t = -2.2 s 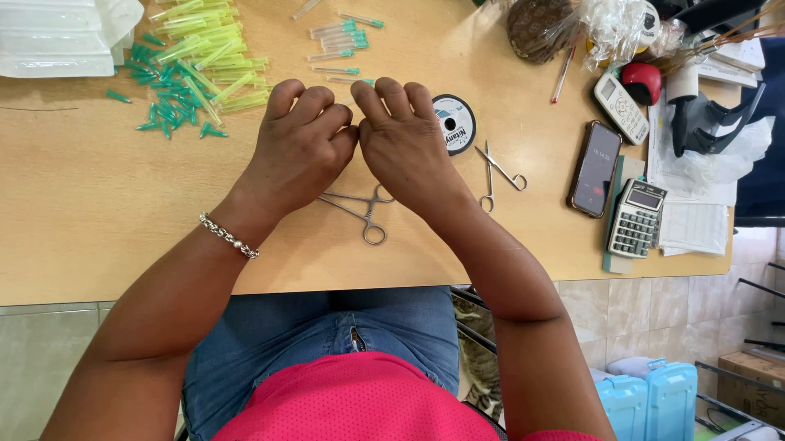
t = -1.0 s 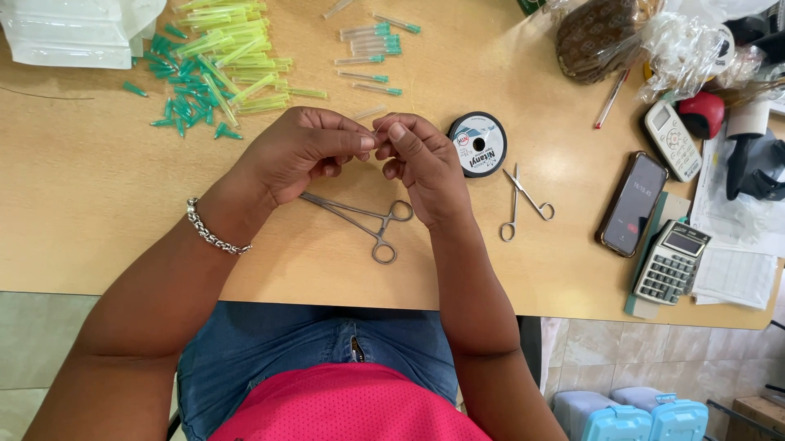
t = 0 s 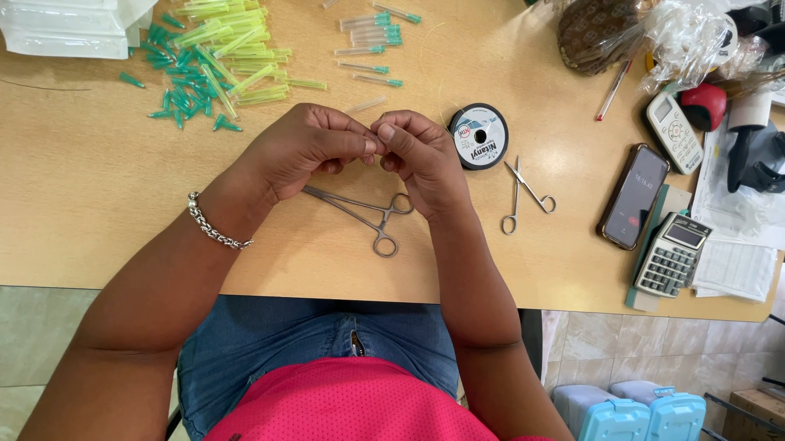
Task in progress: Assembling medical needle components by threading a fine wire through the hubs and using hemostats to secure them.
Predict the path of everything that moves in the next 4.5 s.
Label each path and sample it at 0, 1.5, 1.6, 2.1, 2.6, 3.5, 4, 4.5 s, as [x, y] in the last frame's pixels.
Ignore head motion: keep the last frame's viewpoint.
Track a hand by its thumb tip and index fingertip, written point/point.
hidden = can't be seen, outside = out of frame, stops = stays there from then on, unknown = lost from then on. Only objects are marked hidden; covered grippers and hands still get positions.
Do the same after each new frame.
small steel scissors: [521, 187] [521, 187] [521, 187] [521, 187] [521, 187] [521, 187] [517, 203] [379, 230]
fine yellowish thread with needle: [378, 143] [380, 149] [379, 150] [379, 149] [378, 150] [371, 130] [367, 113] [367, 104]
left hand: [371, 150]/[378, 144] [375, 157]/[375, 147] [373, 156]/[373, 147] [371, 156]/[374, 148] [372, 157]/[374, 148] [366, 132]/[368, 124] [361, 108]/[361, 106] [363, 104]/[361, 100]
right hand: [380, 128]/[376, 126] [388, 124]/[387, 129] [386, 125]/[387, 132] [387, 127]/[383, 127] [392, 124]/[386, 123] [440, 185]/[444, 163] [518, 237]/[529, 219] [338, 261]/[354, 237]

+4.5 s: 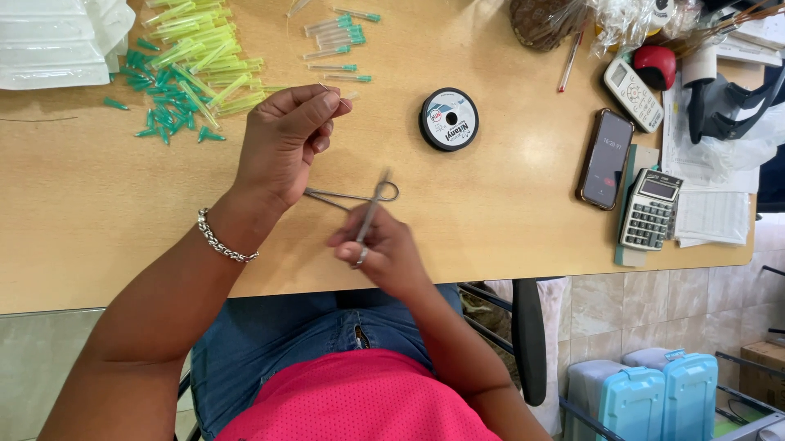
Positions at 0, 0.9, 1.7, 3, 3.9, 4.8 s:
small steel scissors: [369, 217] [351, 157] [504, 187] [497, 185] stops
fine yellowish thread with needle: [341, 97] [353, 111] [356, 123] [374, 152] stops
left hand: [337, 96]/[335, 94] [345, 104]/[343, 106] [352, 115]/[355, 110] [370, 163]/[372, 157] stops
right hand: [334, 250]/[347, 227] [315, 190]/[332, 188] [479, 229]/[528, 179] [375, 132]/[379, 137] stops

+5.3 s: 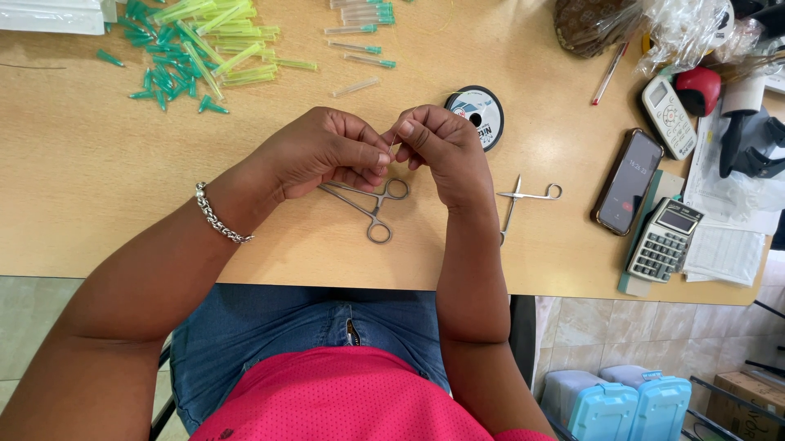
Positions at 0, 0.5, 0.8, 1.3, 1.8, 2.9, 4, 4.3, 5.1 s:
long steel hemostat: [356, 197] [356, 197] [345, 196] [393, 207] [395, 159] [391, 164] [394, 167] [388, 179] [387, 169]
fine yellowish thread with needle: [391, 148] [367, 123] [353, 95] [344, 72] [390, 134] [382, 132] [385, 131] [379, 111] [381, 135]
left hand: [388, 166]/[389, 157] [363, 119]/[368, 114] [351, 91]/[355, 87] [341, 78]/[345, 73] [381, 136]/[387, 130] [373, 136]/[382, 133] [373, 134]/[384, 130] [366, 116]/[376, 116] [370, 137]/[382, 134]
right hand: [399, 124]/[402, 132] [390, 170]/[389, 154] [385, 235]/[388, 190] [400, 272]/[427, 231] [447, 240]/[366, 216] [447, 247]/[378, 233] [452, 247]/[381, 241] [448, 268]/[362, 247] [452, 241]/[364, 241]

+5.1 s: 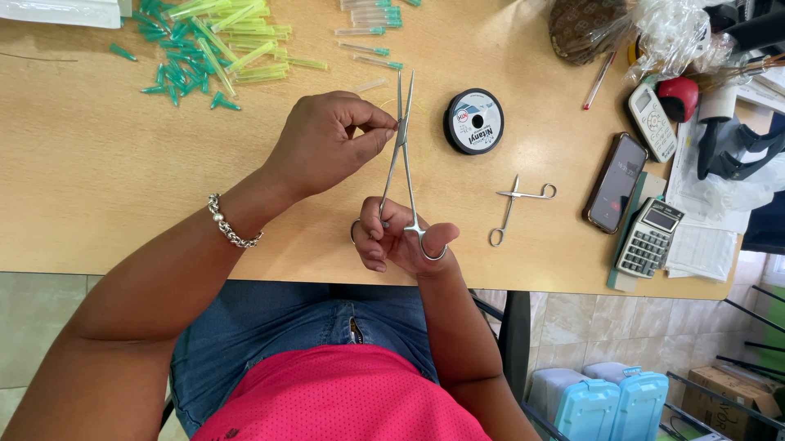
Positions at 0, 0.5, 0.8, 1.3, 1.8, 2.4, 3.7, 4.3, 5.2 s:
long steel hemostat: [400, 163] [398, 160] [398, 161] [397, 160] [396, 159] [398, 159] [371, 200] stops
fine yellowish thread with needle: [394, 130] [368, 124] [385, 124] [350, 122] [361, 122] [374, 122] [350, 68] [386, 114] [366, 99]
left hand: [383, 132]/[395, 129] [379, 130]/[391, 128] [379, 130]/[391, 128] [378, 128]/[391, 123] [378, 127]/[388, 125] [377, 128]/[390, 123] [344, 69]/[350, 66] [374, 129]/[382, 125] [362, 73]/[366, 56]
right hand: [463, 232]/[374, 235] [455, 229]/[383, 235] [451, 230]/[383, 235] [442, 226]/[385, 235] [439, 223]/[387, 235] [443, 223]/[389, 236] [429, 217]/[418, 185] [402, 97]/[395, 107] [370, 115]/[363, 108]

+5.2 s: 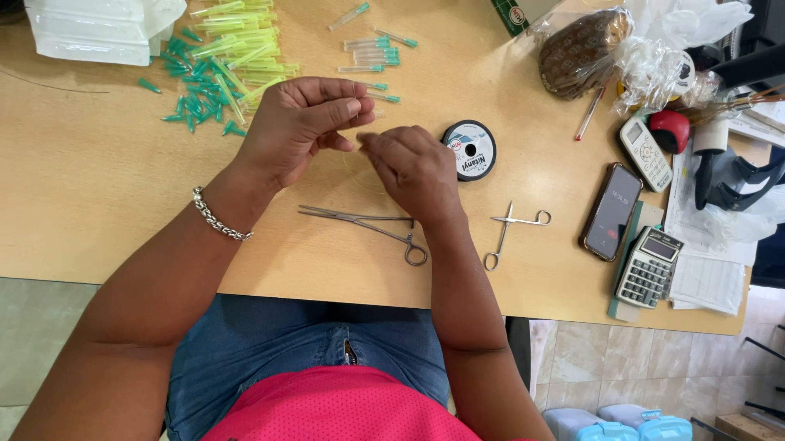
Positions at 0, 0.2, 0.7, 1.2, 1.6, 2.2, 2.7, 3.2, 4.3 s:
fine yellowish thread with needle: [363, 130] [374, 136] [364, 138] [363, 136] [374, 131] [373, 124] [375, 121] [378, 125] [367, 179]
left hand: [359, 107]/[364, 92] [374, 136]/[381, 122] [362, 111]/[367, 92] [364, 110]/[369, 94] [359, 111]/[369, 96] [368, 122]/[374, 108] [366, 134]/[371, 117] [370, 129]/[363, 138] [369, 178]/[373, 135]
right hand: [367, 145]/[360, 138] [382, 143]/[375, 145] [375, 150]/[371, 151] [370, 150]/[367, 147] [375, 150]/[374, 146] [374, 149]/[368, 147] [384, 139]/[381, 136] [382, 134]/[382, 137] [375, 180]/[367, 139]

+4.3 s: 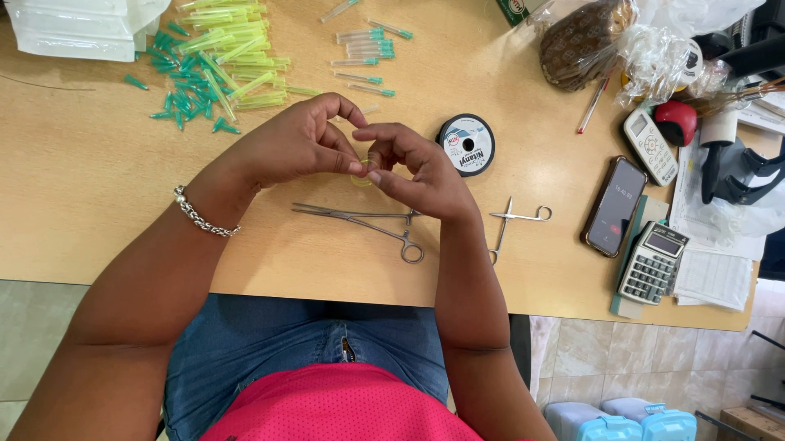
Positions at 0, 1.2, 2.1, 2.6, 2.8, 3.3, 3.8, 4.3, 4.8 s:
fine yellowish thread with needle: [362, 176] [373, 138] [365, 141] [418, 115] [425, 111] [439, 105] [416, 110] [409, 116] [398, 120]
clear plastic needle cap: [369, 110] [369, 110] [369, 110] [369, 110] [374, 113] [409, 105] [400, 112] [397, 116] [394, 118]
left hand: [364, 175]/[367, 131] [361, 142]/[366, 137] [362, 147]/[360, 137] [365, 120]/[360, 96] [368, 118]/[365, 114] [391, 112]/[404, 112] [391, 114]/[405, 106] [392, 117]/[403, 109] [389, 117]/[409, 105]
right hand: [369, 177]/[360, 135] [341, 162]/[362, 105] [371, 140]/[368, 135] [430, 109]/[427, 116] [436, 108]/[435, 115] [448, 105]/[448, 108] [425, 111]/[424, 111] [419, 115]/[416, 117] [408, 119]/[407, 119]

